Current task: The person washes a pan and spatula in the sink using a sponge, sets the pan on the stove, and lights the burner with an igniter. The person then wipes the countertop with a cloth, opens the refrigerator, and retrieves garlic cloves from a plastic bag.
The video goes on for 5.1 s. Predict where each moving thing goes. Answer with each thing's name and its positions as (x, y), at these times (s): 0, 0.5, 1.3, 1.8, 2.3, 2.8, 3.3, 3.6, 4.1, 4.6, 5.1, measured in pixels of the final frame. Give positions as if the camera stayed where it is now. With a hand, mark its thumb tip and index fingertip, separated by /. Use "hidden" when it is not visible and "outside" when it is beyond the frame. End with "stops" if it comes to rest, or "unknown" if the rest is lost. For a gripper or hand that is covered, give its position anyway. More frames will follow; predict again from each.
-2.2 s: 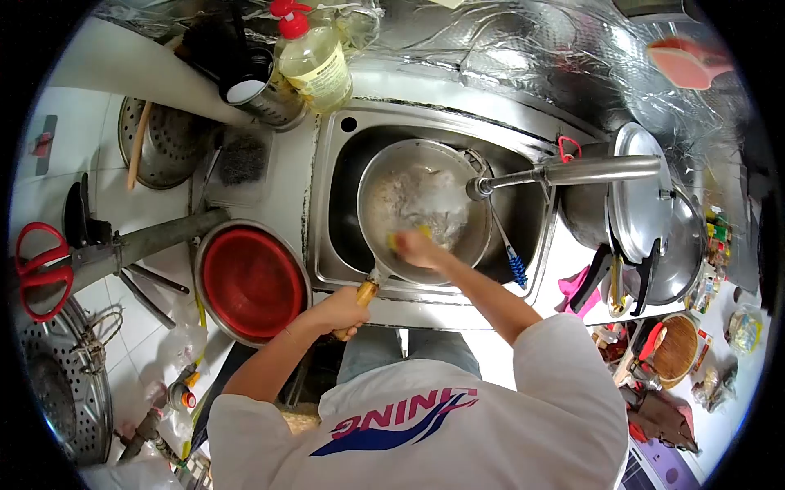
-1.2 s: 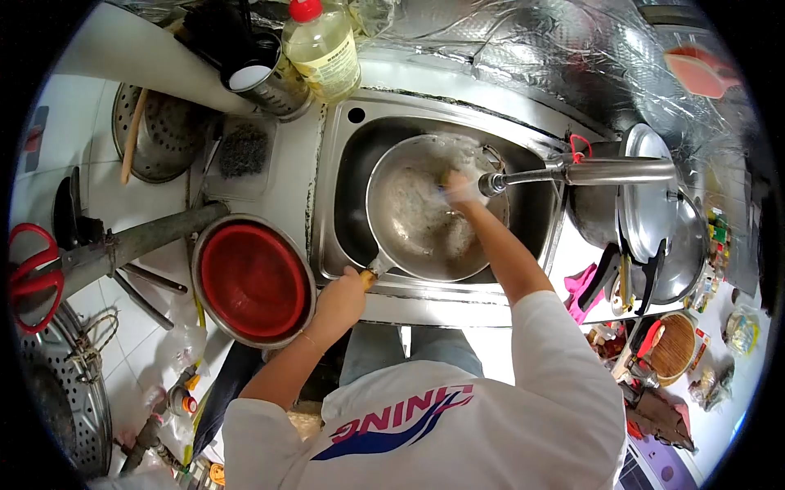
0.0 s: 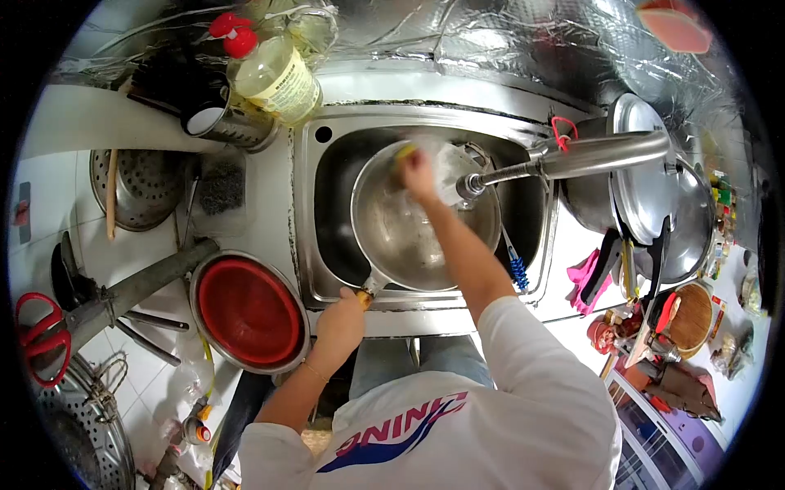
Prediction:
yellow sponge: (406, 154) (437, 194) (469, 199) (408, 197) (453, 211) (404, 186) (435, 213) (445, 207) (416, 196) (434, 201) (396, 181)
metal spatula with blue handle: (507, 243) (517, 236) (529, 228) (529, 270) (504, 268) (506, 272) (494, 268) (488, 268) (489, 272) (517, 274) (510, 284)
left hand: (357, 310)/(346, 303) (445, 229)/(448, 210) (477, 215)/(481, 191) (418, 216)/(423, 201) (462, 228)/(465, 225) (425, 212)/(426, 203) (430, 224)/(440, 208) (442, 225)/(437, 215) (424, 212)/(419, 209) (436, 179)/(431, 188) (412, 184)/(407, 184)
right hand: (404, 158)/(405, 157) (500, 228)/(500, 218) (507, 269)/(515, 258) (513, 317)/(517, 313) (488, 298)/(494, 299) (493, 302)/(495, 302) (493, 295)/(495, 272) (493, 296)/(493, 275) (496, 299)/(497, 280) (518, 306)/(521, 286) (510, 308)/(514, 292)

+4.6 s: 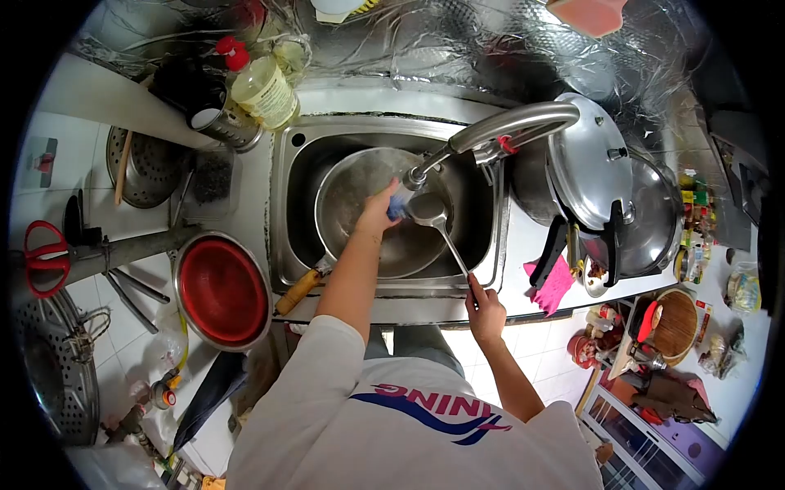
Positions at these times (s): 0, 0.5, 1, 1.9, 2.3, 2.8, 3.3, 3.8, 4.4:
metal wok with wooden handle: (383, 213) (383, 213) (383, 213) (383, 213) (383, 213) (383, 213) (383, 213) (390, 212) (374, 231)
yellow sponge: (397, 205) (362, 185) (316, 183) (219, 185) stops
metal spatula with blue handle: (451, 247) (443, 253) (431, 256) (414, 263) (429, 258) (419, 243) (422, 236) (442, 261) (487, 272)
left hand: (394, 180)/(391, 190) (371, 183)/(367, 184) (368, 183)/(368, 198) (393, 189)/(397, 192) (394, 175)/(400, 173) (394, 180)/(398, 186) (329, 233)/(315, 218) (321, 300)/(313, 288) (339, 326)/(331, 333)
right hand: (470, 295)/(472, 275) (462, 296)/(464, 279) (451, 295)/(455, 279) (436, 280)/(428, 280) (439, 282)/(429, 282) (431, 260)/(426, 261) (457, 277)/(448, 250) (470, 303)/(468, 282) (486, 306)/(488, 289)

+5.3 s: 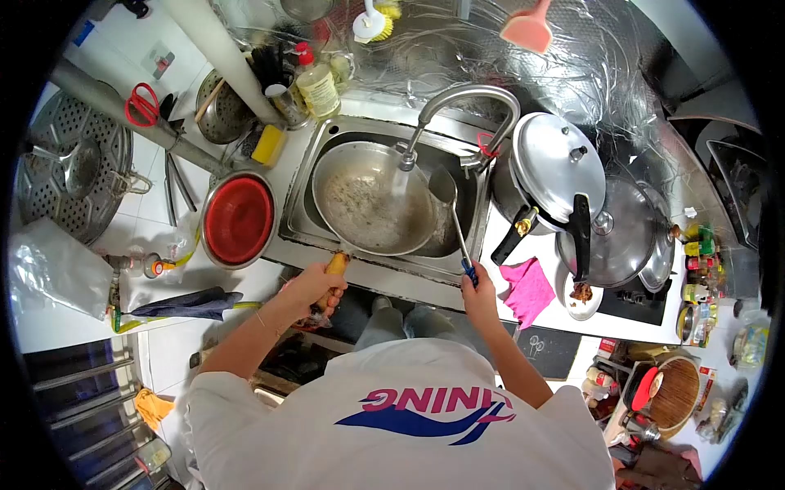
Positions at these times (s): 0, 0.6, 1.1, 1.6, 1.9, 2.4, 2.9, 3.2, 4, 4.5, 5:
metal wok with wooden handle: (374, 198) (374, 164) (398, 154) (387, 203) (368, 205) (384, 210) (355, 193) (343, 188) (339, 194) (300, 192) (298, 153)
metal spatula with blue handle: (459, 228) (440, 218) (412, 205) (403, 222) (418, 213) (413, 193) (413, 193) (408, 228) (398, 231) (386, 229) (415, 206)
left hand: (346, 284)/(340, 278) (350, 279)/(347, 270) (372, 269)/(371, 261) (335, 302)/(335, 293) (321, 292)/(315, 284) (339, 284)/(335, 281) (321, 294)/(319, 291) (310, 302)/(298, 291) (297, 324)/(283, 313) (258, 341)/(240, 333) (232, 330)/(215, 323)
right hand: (466, 279)/(471, 262) (463, 272)/(466, 259) (460, 253)/(460, 240) (445, 246)/(443, 254) (445, 233)/(445, 244) (459, 172)/(464, 182) (453, 184)/(457, 194) (427, 243)/(439, 249) (422, 249)/(420, 233) (412, 242)/(411, 220) (430, 227)/(431, 203)

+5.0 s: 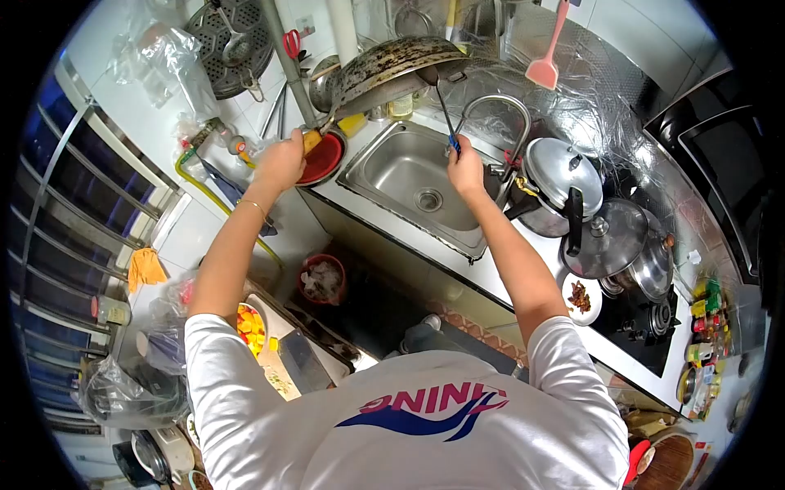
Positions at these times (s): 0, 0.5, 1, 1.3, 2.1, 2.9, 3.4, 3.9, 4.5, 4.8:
metal wok with wooden handle: (395, 73) (410, 67) (409, 70) (408, 70) (395, 80) (669, 344) (687, 328) (680, 314) stops
metal spatula with blue handle: (445, 113) (462, 110) (461, 112) (461, 113) (469, 111) (681, 389) (697, 367) (690, 340) stops
left hand: (299, 159)/(293, 146) (307, 148)/(302, 132) (305, 151)/(298, 140) (300, 157)/(293, 145) (302, 213)/(289, 193) (626, 452)/(627, 445) (675, 389)/(672, 388) (676, 373)/(674, 372) (680, 357)/(671, 365) (644, 335)/(636, 330)
right hand: (453, 148)/(457, 137) (469, 146)/(473, 135) (469, 150)/(474, 137) (470, 153)/(475, 141) (487, 163)/(492, 145) (671, 426)/(669, 416) (690, 393)/(692, 388) (689, 363)/(692, 357) (693, 363)/(689, 361) (681, 390)/(675, 387)

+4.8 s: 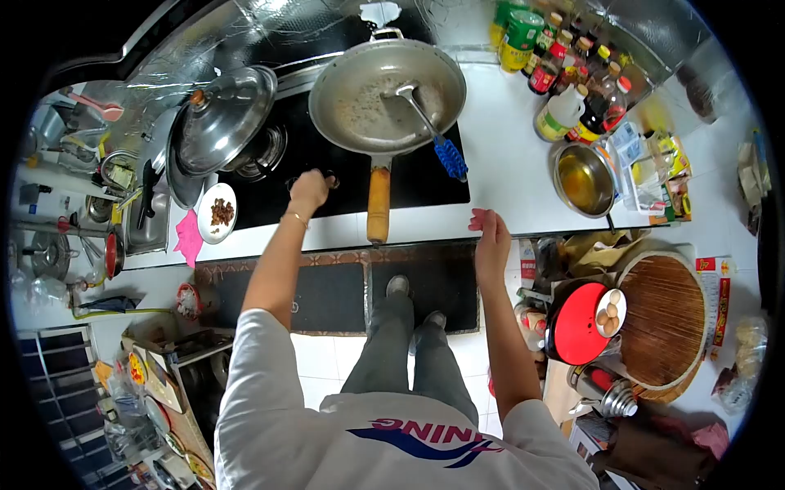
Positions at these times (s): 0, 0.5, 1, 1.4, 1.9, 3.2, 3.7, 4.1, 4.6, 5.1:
long black igniter: (610, 220) (610, 220) (610, 220) (610, 220) (609, 219) (405, 259) (264, 236) (253, 232) (290, 214) (363, 220)
round stove knob: (329, 183) (311, 181) (322, 173) (323, 178) hidden (329, 182) stops
left hand: (333, 177)/(317, 182) (334, 169)/(331, 184) (327, 167)/(330, 180) (318, 164)/(322, 175) (318, 177)/(308, 173) (400, 320)/(406, 295) (268, 287)/(272, 270) (251, 274)/(262, 257) (283, 242)/(293, 234) (324, 189)/(320, 190)
right hand: (491, 211)/(475, 212) (462, 266)/(449, 266) (400, 295)/(392, 294) (417, 301)/(411, 299) (608, 231)/(612, 228) (404, 326)/(401, 311) (280, 302)/(286, 300) (262, 280)/(263, 275) (296, 240)/(284, 242) (358, 235)/(352, 252)

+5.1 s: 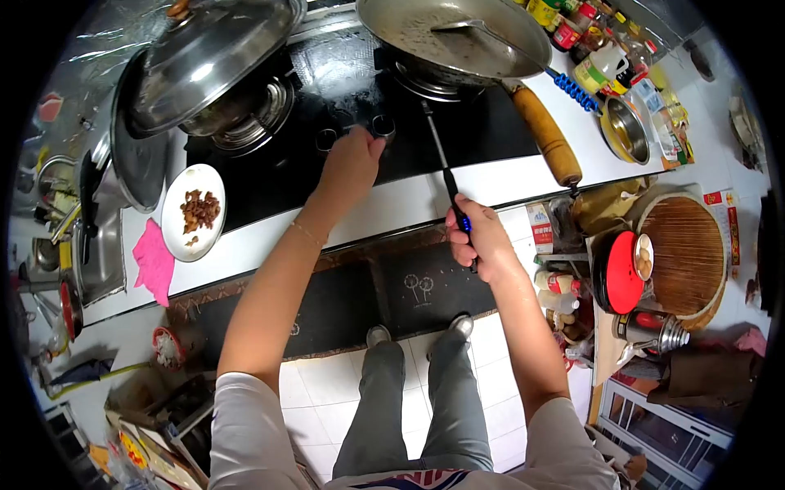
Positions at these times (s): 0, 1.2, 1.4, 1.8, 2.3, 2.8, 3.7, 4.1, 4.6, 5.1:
long black igniter: (449, 179) (458, 159) (458, 157) (458, 160) (482, 213) (532, 255) (528, 252) (514, 252) (492, 255) (495, 255)
left hand: (379, 141)/(368, 146) (401, 112)/(371, 132) (391, 117)/(372, 122) (395, 108)/(373, 128) (396, 114)/(371, 119) (392, 113)/(367, 119) (391, 113)/(364, 117) (397, 114)/(368, 124) (393, 132)/(378, 113) (400, 142)/(374, 117)
right hand: (461, 197)/(456, 223) (456, 147)/(454, 166) (456, 145)/(454, 163) (459, 147)/(454, 164) (493, 219)/(473, 236) (534, 268)/(515, 277) (532, 267)/(510, 270) (520, 265)/(499, 271) (497, 262)/(479, 272) (498, 266)/(484, 268)

